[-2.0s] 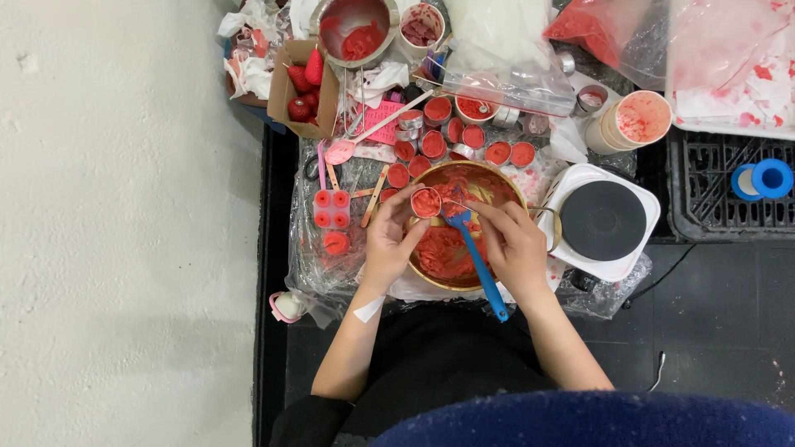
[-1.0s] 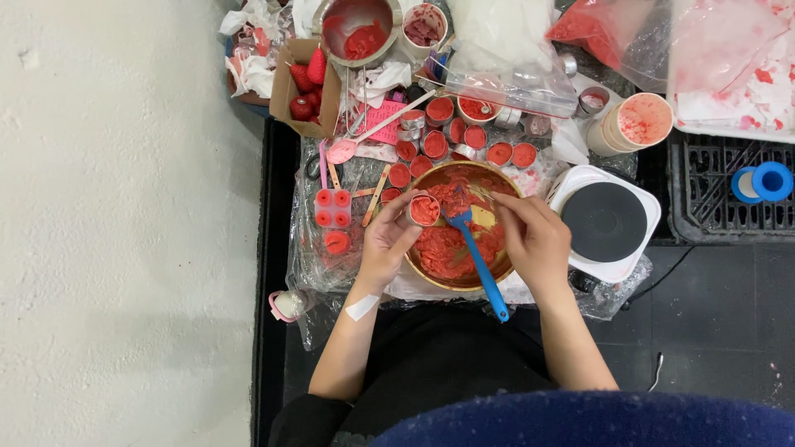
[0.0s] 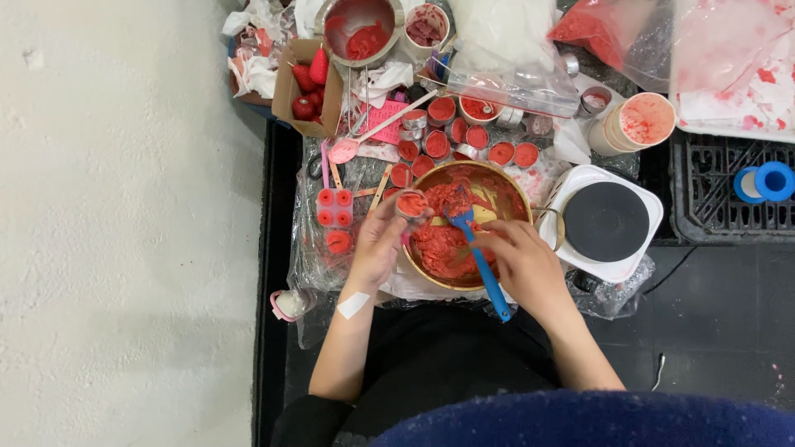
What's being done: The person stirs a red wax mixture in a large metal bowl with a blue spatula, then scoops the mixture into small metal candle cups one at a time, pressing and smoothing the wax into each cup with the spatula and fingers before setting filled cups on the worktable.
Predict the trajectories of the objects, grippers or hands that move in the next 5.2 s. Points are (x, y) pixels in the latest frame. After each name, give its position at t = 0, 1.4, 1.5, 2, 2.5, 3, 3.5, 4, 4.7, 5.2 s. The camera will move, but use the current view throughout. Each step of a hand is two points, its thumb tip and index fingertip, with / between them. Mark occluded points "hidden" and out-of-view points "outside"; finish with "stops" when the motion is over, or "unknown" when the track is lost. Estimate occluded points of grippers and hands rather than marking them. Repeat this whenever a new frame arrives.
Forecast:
blue spatula: (478, 257) (543, 266) (537, 266) (548, 260) (574, 244) (532, 254) (537, 259) (539, 262) (520, 261) (525, 258)
small metal candle cup: (411, 205) (447, 217) (452, 219) (452, 220) (434, 216) (434, 218) (432, 215) (431, 213) stops
left hand: (405, 218)/(412, 191) (445, 234)/(437, 202) (450, 238)/(443, 204) (447, 238)/(448, 206) (421, 228)/(430, 206) (417, 224)/(433, 208) (422, 225)/(431, 202) (424, 226)/(426, 198) stops
right hand: (494, 253)/(475, 241) (548, 269)/(545, 262) (538, 273)/(536, 265) (562, 269)/(552, 261) (605, 253)/(594, 243) (559, 283)/(537, 257) (567, 292)/(540, 262) (572, 296)/(540, 265) (549, 294)/(522, 265) (553, 291)/(525, 261)

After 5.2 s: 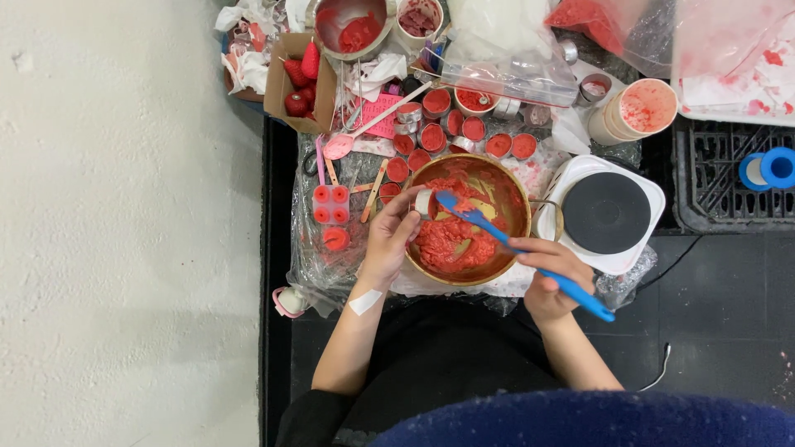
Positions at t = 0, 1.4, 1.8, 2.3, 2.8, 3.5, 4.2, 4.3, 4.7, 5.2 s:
blue spatula: (522, 253) (457, 244) stops
thin metal pick: hidden hidden hidden (453, 215) (449, 219) (461, 219) (481, 209) (478, 206) (467, 218) (484, 224)
left hand: (419, 215)/(421, 188) (412, 207)/(436, 200) (408, 202)/(434, 189) (406, 200)/(433, 185) (397, 201)/(424, 188) (424, 212)/(430, 199) (415, 207)/(427, 186) (427, 218)/(426, 188) (438, 230)/(429, 187) (443, 231)/(420, 183)
right hand: (550, 287)/(523, 255) (469, 213)/(467, 193) (434, 231)/(445, 209) (462, 228)/(457, 209) (474, 241)/(467, 225) (479, 238)/(475, 226) (501, 225)/(501, 215) (498, 227)/(499, 215) (482, 233)/(484, 221) (498, 226)/(497, 220)

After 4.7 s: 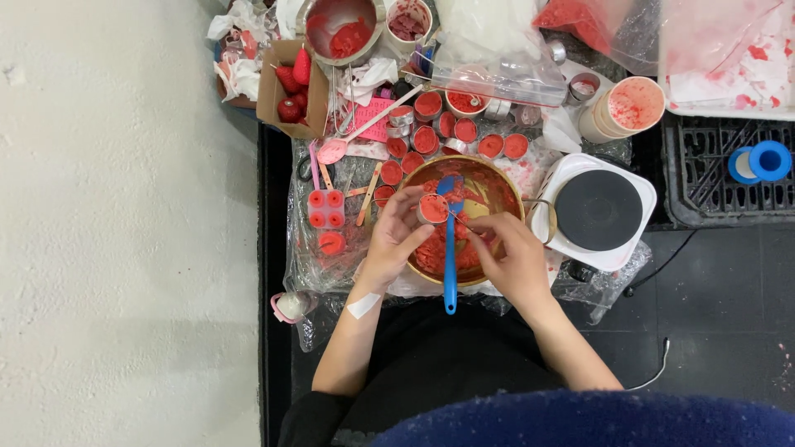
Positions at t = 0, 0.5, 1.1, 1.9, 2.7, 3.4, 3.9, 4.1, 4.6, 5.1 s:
small metal candle cup: (432, 209) (432, 212) (439, 217) (433, 341) hidden hidden hidden hidden hidden hidden
thin metal pick: (460, 219) (478, 225) (480, 187) (481, 165) (534, 126) hidden hidden hidden hidden hidden
left hand: (432, 231)/(421, 189) (437, 232)/(413, 185) (441, 233)/(420, 195) (414, 174)/(402, 143) (403, 169)/(397, 151) (420, 181)/(417, 165) (420, 171)/(431, 170) (394, 165)/(396, 161) (384, 173)/(375, 161) (427, 163)/(422, 147)
right hand: (475, 233)/(477, 221) (491, 226)/(490, 220) (473, 216)/(464, 217) (471, 176)/(461, 173) (527, 153)/(517, 160) (529, 167)/(518, 168) (452, 202)/(457, 177) (511, 136)/(512, 133) (528, 125)/(527, 127) (518, 111)/(542, 102)

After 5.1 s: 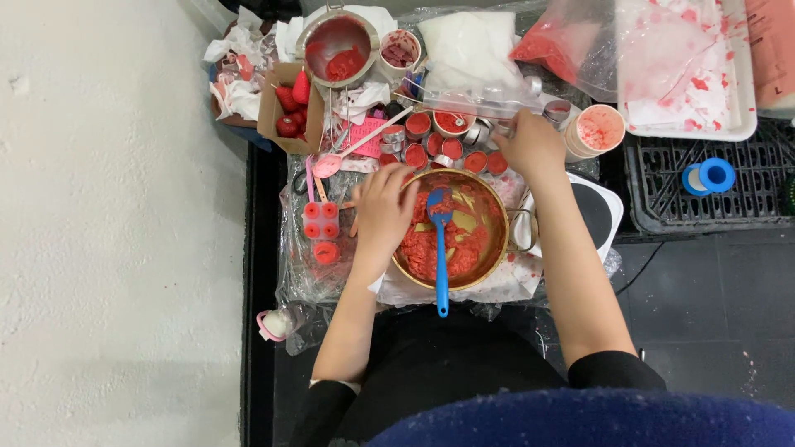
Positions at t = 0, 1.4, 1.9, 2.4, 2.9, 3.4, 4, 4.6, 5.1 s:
blue spatula: (441, 252) (441, 252) (431, 251) (456, 185) (478, 192) (540, 204) (554, 234) (546, 226) (533, 225)
small metal candle cup: hidden (437, 197) (387, 219) (388, 220) (396, 223) (436, 218) (434, 211) (438, 213) (414, 208)
left hand: (414, 184)/(409, 169) (435, 215)/(425, 182) (393, 230)/(378, 206) (394, 232)/(378, 206) (402, 237)/(382, 214) (443, 237)/(416, 206) (445, 227)/(413, 188) (446, 227)/(417, 192) (421, 223)/(390, 192)
right hand: (494, 137)/(515, 129) (442, 210)/(448, 174) (446, 278)/(428, 266) (468, 172)/(470, 168) (498, 171)/(494, 172) (580, 205)/(578, 198) (586, 238)/(594, 232) (582, 237)/(589, 228) (553, 224)/(560, 217)

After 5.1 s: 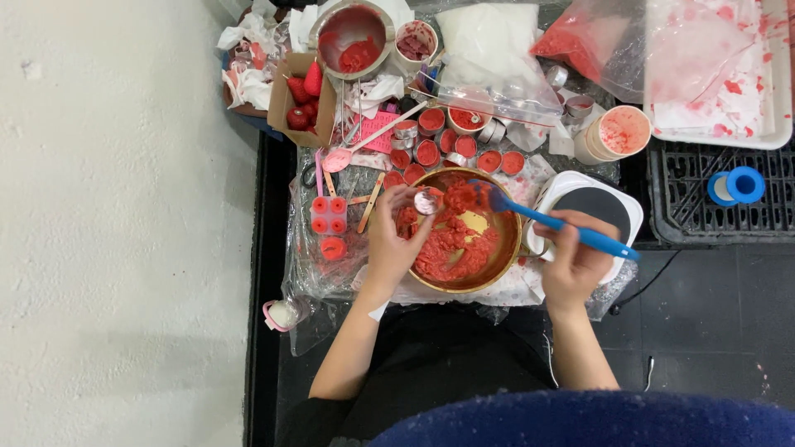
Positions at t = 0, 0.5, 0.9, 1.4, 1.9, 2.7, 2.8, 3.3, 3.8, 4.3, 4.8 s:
blue spatula: (550, 222) (486, 194) (501, 200) (580, 218) (569, 219) (561, 226) (565, 222) (555, 225) (564, 222) (551, 219) (558, 224)
small metal candle cup: (427, 201) (398, 198) (394, 199) (457, 197) (457, 194) (453, 197) (453, 197) (453, 197) (455, 212) (443, 210) (440, 210)
left hand: (433, 217)/(404, 185) (406, 212)/(373, 191) (404, 215)/(371, 191) (459, 216)/(434, 181) (461, 211)/(435, 179) (456, 215)/(428, 183) (456, 216)/(428, 183) (454, 215)/(428, 186) (451, 229)/(432, 210) (442, 230)/(416, 208) (442, 227)/(416, 208)
right hand: (569, 224)/(576, 218) (492, 186)/(497, 183) (527, 191)/(518, 190) (621, 233)/(622, 224) (602, 230)/(606, 222) (593, 240)/(603, 231) (603, 235)/(606, 233) (589, 233)/(598, 227) (602, 220)/(601, 219) (571, 212)/(574, 210) (583, 221)/(583, 214)

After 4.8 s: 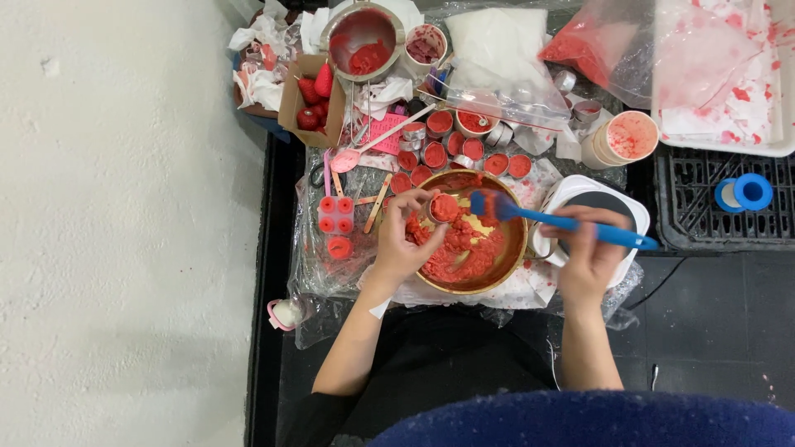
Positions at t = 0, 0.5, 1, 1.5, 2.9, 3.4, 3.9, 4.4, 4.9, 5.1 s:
blue spatula: (562, 223) (472, 270) stops
small metal candle cup: (443, 209) (437, 198) (452, 194) (455, 196) (466, 205) (461, 211) (461, 214) (466, 212) (465, 213) (463, 218)
left hand: (445, 226)/(419, 206) (439, 220)/(407, 182) (456, 215)/(427, 182) (459, 214)/(432, 185) (472, 232)/(437, 186) (467, 228)/(455, 195) (469, 230)/(452, 199) (473, 229)/(458, 198) (472, 230)/(459, 198) (468, 234)/(458, 198)
right hand: (586, 220)/(587, 213) (489, 231)/(489, 207) (509, 192)/(479, 196) (507, 195)/(479, 192) (481, 213)/(484, 201) (521, 206)/(484, 201) (508, 209)/(476, 204) (501, 214)/(475, 212) (501, 208)/(477, 204) (501, 212)/(479, 206)

